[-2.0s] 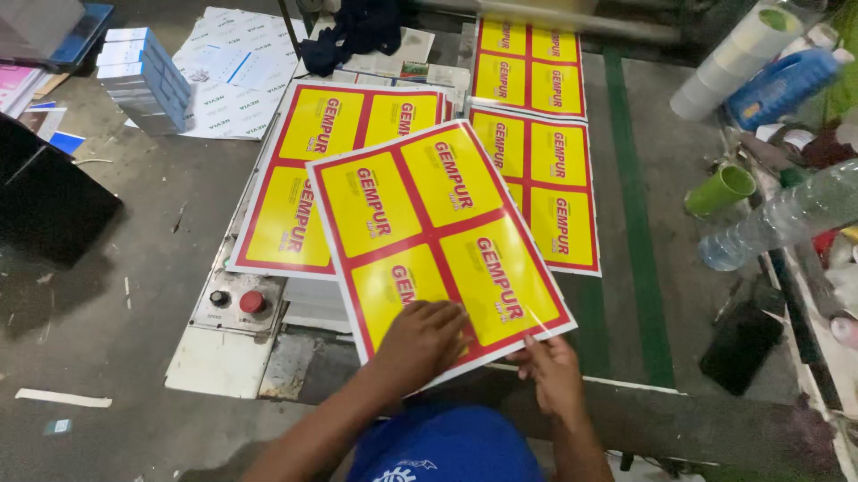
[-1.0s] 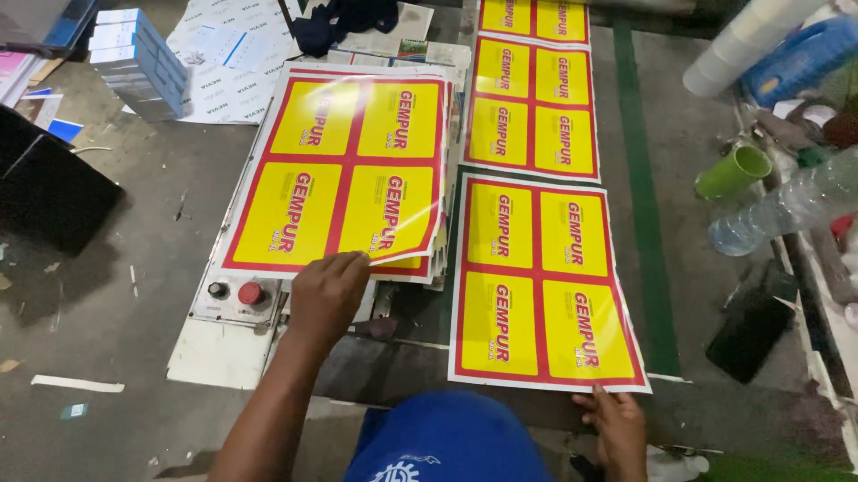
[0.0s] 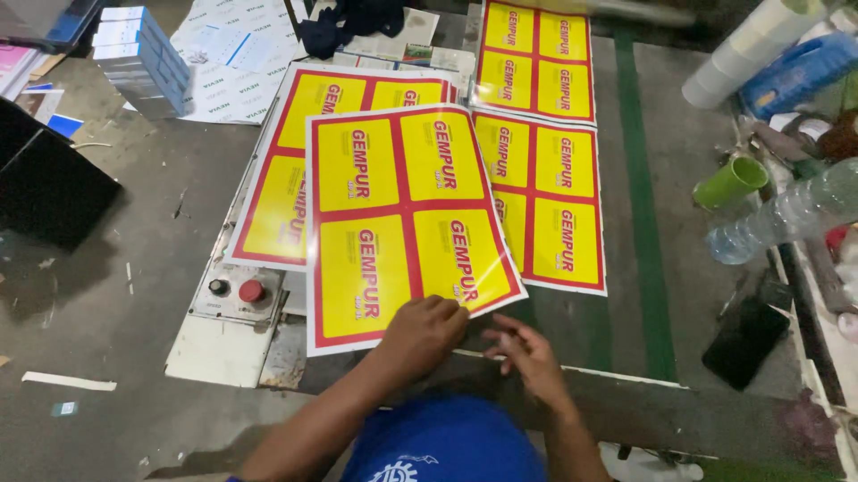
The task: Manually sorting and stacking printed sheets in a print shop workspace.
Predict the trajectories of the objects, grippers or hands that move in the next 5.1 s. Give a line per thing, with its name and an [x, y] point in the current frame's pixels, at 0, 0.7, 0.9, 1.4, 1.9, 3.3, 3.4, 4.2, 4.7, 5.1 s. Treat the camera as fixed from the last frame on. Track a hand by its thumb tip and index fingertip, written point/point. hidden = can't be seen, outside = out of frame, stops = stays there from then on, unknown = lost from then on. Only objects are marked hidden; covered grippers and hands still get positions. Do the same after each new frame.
yellow and red printed sheet: [405, 210] [534, 247] [548, 266] [540, 259] [557, 52] stops
yellow and red printed sheet: [295, 158] [295, 158] [295, 158] [359, 160] [355, 162] [551, 278] [548, 277] [536, 34] stops
yellow and red printed sheet: hidden hidden hidden hidden [410, 248] [361, 161] [362, 161] [368, 176] [424, 222] [497, 245]
left hand: [461, 333]/[461, 320] [402, 287]/[388, 247] [387, 283]/[384, 256] [375, 259]/[374, 253] [356, 252]/[355, 240] [371, 274]/[373, 261] [369, 262]/[367, 250] [375, 279]/[374, 266] [489, 353]/[481, 338] [402, 283]/[393, 257]
right hand: [506, 336]/[497, 320] [598, 369]/[596, 362] [610, 388]/[608, 379] [587, 383]/[584, 375] [594, 345]/[587, 340] [611, 391]/[610, 385] [604, 392]/[602, 386] [589, 359]/[587, 351] [502, 333]/[497, 325] [574, 355]/[572, 348]

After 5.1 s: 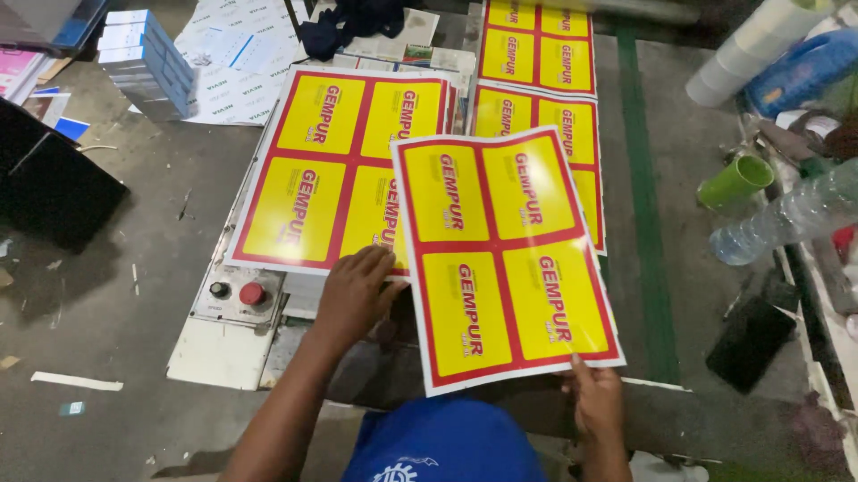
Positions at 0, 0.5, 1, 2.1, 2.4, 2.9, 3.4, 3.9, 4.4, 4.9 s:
yellow and red printed sheet: [495, 246] [545, 282] [529, 259] [525, 38] stops
yellow and red printed sheet: [353, 161] [355, 167] [359, 175] [444, 225] [509, 250] [539, 280] [519, 246] [540, 100] stops
yellow and red printed sheet: hidden hidden [334, 161] [334, 161] [334, 161] [359, 160] [353, 171] [329, 196] [338, 226] [498, 263]
left hand: [401, 285]/[392, 259] [370, 276]/[372, 259] [379, 273]/[378, 260] [443, 318]/[440, 295] [396, 298]/[380, 257] [365, 257]/[366, 245] [384, 278]/[380, 267] [409, 316]/[408, 300] [455, 371]/[458, 345] [414, 302]/[393, 259]
right hand: [575, 356]/[574, 349] [611, 392]/[612, 388] [582, 363]/[583, 355] [536, 335]/[532, 327] [582, 363]/[582, 357] [605, 392]/[606, 384] [580, 348]/[582, 340] [553, 348]/[548, 338] [489, 347]/[485, 342] [596, 367]/[596, 357]

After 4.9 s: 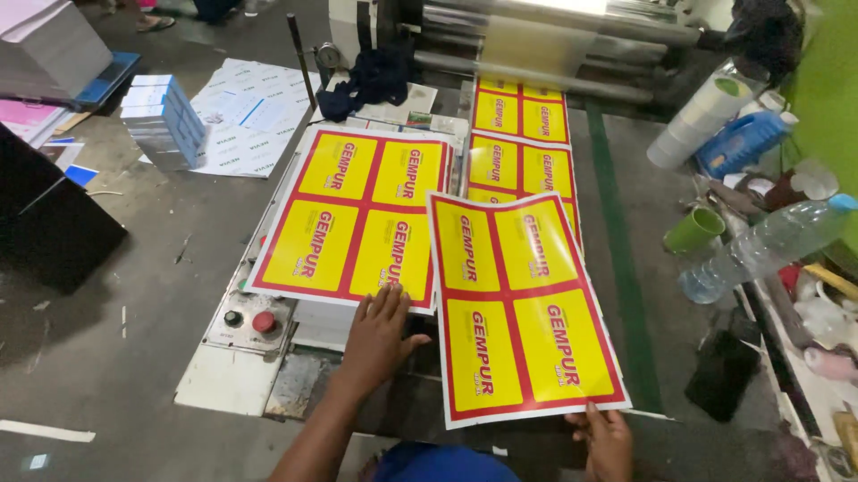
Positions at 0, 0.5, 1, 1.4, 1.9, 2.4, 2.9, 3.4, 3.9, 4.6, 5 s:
yellow and red printed sheet: [508, 295] [545, 308] [547, 277] [564, 167] stops
yellow and red printed sheet: [365, 205] [371, 207] [391, 223] [404, 229] [445, 261] [510, 288] [538, 311] [531, 276] [559, 114] stops
yellow and red printed sheet: hidden hidden [392, 143] [392, 143] [392, 143] [392, 143] [383, 213] [389, 217] [443, 250] [516, 293] [543, 314]
yellow and red printed sheet: hidden hidden hidden hidden hidden hidden hidden hidden [321, 202] [321, 202] [375, 212]
left hand: [422, 336]/[404, 296] [395, 308]/[390, 298] [409, 310]/[403, 305] [424, 321]/[421, 312] [504, 385]/[502, 365] [414, 332]/[397, 296] [391, 308]/[389, 296] [386, 302]/[386, 292] [489, 375]/[484, 359] [412, 332]/[393, 295] [397, 324]/[391, 304]
right hand: [589, 404]/[588, 395] [598, 415]/[593, 409] [562, 371]/[558, 371] [568, 359]/[563, 355] [508, 369]/[499, 361] [588, 400]/[583, 397] [605, 424]/[603, 422] [583, 374]/[578, 374] [508, 379]/[500, 365] [592, 401]/[587, 399] [606, 429]/[605, 422]

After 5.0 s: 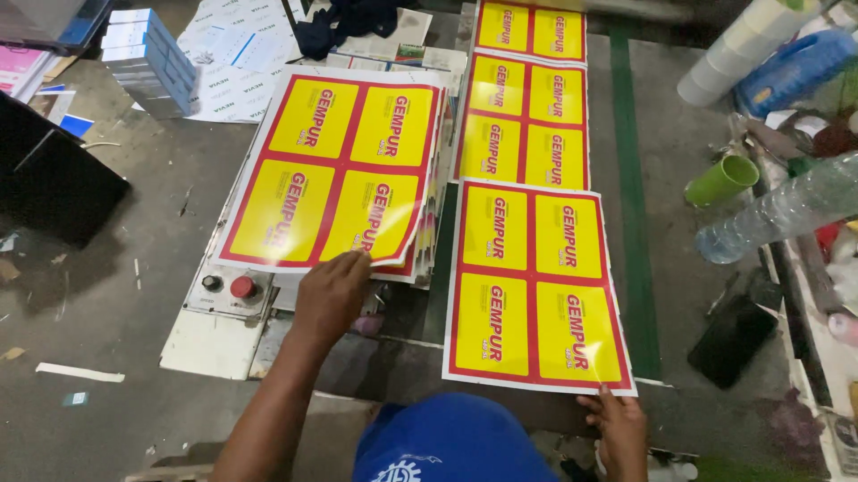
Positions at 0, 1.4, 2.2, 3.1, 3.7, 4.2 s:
yellow and red printed sheet: [531, 277] [525, 33] stops
yellow and red printed sheet: [341, 163] [404, 222] [528, 272] [525, 28] stops
yellow and red printed sheet: hidden [291, 156] [291, 156] [346, 174] [415, 232] [505, 254]
left hand: [375, 285]/[368, 264] [484, 347]/[481, 330] [368, 285]/[364, 262] [368, 279]/[364, 256] [486, 355]/[481, 332] [384, 279]/[366, 248]
right hand: [603, 387]/[604, 380] [500, 324]/[489, 319] [598, 378]/[597, 373] [578, 330]/[571, 326] [500, 328]/[493, 316] [580, 358]/[579, 348]

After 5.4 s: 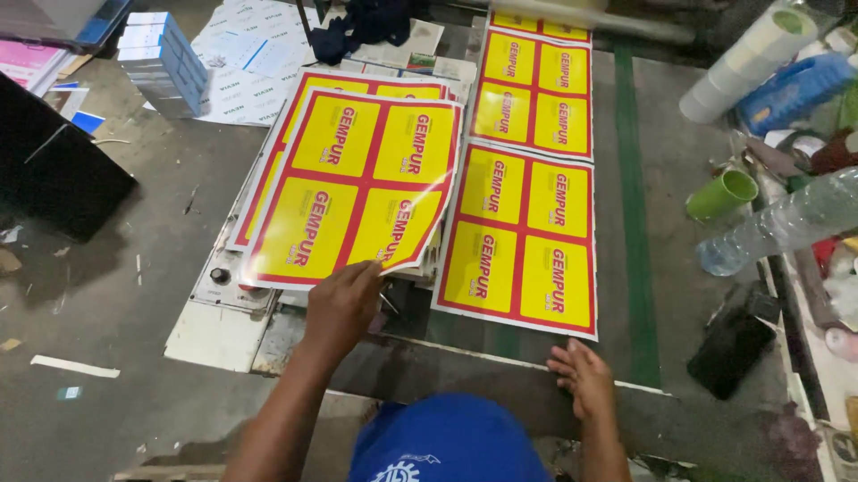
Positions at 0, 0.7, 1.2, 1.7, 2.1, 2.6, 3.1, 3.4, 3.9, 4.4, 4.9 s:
yellow and red printed sheet: [365, 183] [443, 238] [531, 276] [529, 282] [524, 244] [537, 102] stops
yellow and red printed sheet: [369, 87] [369, 87] [369, 87] [360, 163] [366, 177] [411, 216] [488, 254] [519, 247] [543, 272] [521, 251] [527, 208]
left hand: [377, 283]/[374, 265] [484, 354]/[480, 329] [395, 295]/[384, 263] [384, 273]/[381, 258] [388, 275]/[387, 264] [470, 329]/[471, 315] [514, 363]/[513, 341] [427, 284]/[423, 265] [386, 294]/[384, 273] [381, 278]/[374, 272] [367, 265]/[367, 258]
right hand: [572, 346]/[568, 341] [516, 339]/[512, 330] [599, 381]/[597, 374] [591, 390]/[590, 385] [578, 337]/[575, 333] [530, 347]/[526, 335] [539, 350]/[532, 343] [583, 348]/[579, 341] [617, 367]/[612, 351] [587, 366]/[583, 365] [576, 310]/[569, 310]

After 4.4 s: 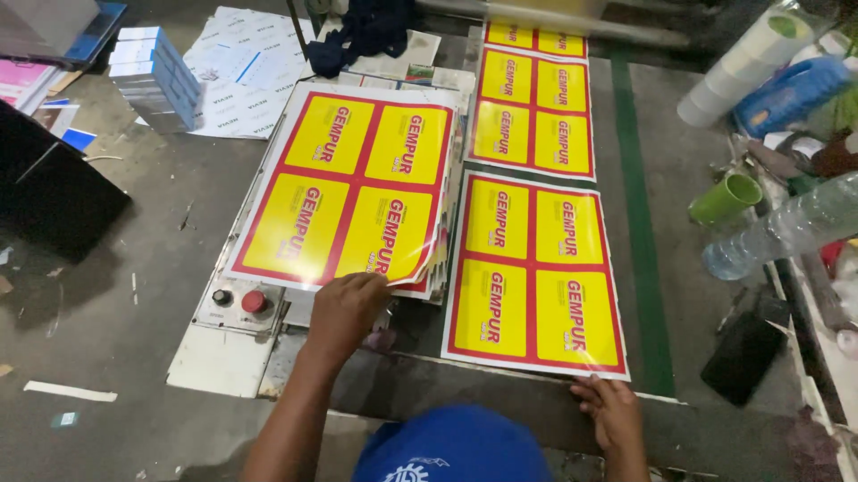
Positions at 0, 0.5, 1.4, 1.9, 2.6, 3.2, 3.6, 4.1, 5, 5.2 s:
yellow and red printed sheet: [531, 264] [538, 222] [567, 67] [567, 67] [567, 67] [567, 67] [567, 67] [567, 67] [567, 67] hidden
yellow and red printed sheet: [355, 181] [363, 182] [461, 232] [543, 282] [534, 238] [564, 180] stops
yellow and red printed sheet: hidden hidden [357, 172] [357, 172] [373, 183] [430, 221] [475, 236] [553, 278] [534, 220] [534, 220]
yellow and red printed sheet: hidden hidden hidden hidden hidden [342, 171] [342, 171] [342, 171] [367, 179] [385, 192]
left hand: [389, 294]/[382, 288] [375, 282]/[375, 274] [468, 340]/[466, 316] [386, 305]/[383, 285] [384, 280]/[381, 274] [485, 339]/[480, 325] [434, 306]/[428, 289] [392, 298]/[387, 280] [358, 268]/[355, 255] [416, 307]/[415, 291]
right hand: [596, 376]/[592, 374] [583, 319]/[575, 319] [542, 339]/[535, 334] [613, 391]/[610, 387] [575, 323]/[569, 322] [504, 339]/[495, 323] [555, 344]/[549, 339] [607, 392]/[605, 387] [584, 343]/[578, 337] [548, 348]/[542, 337]

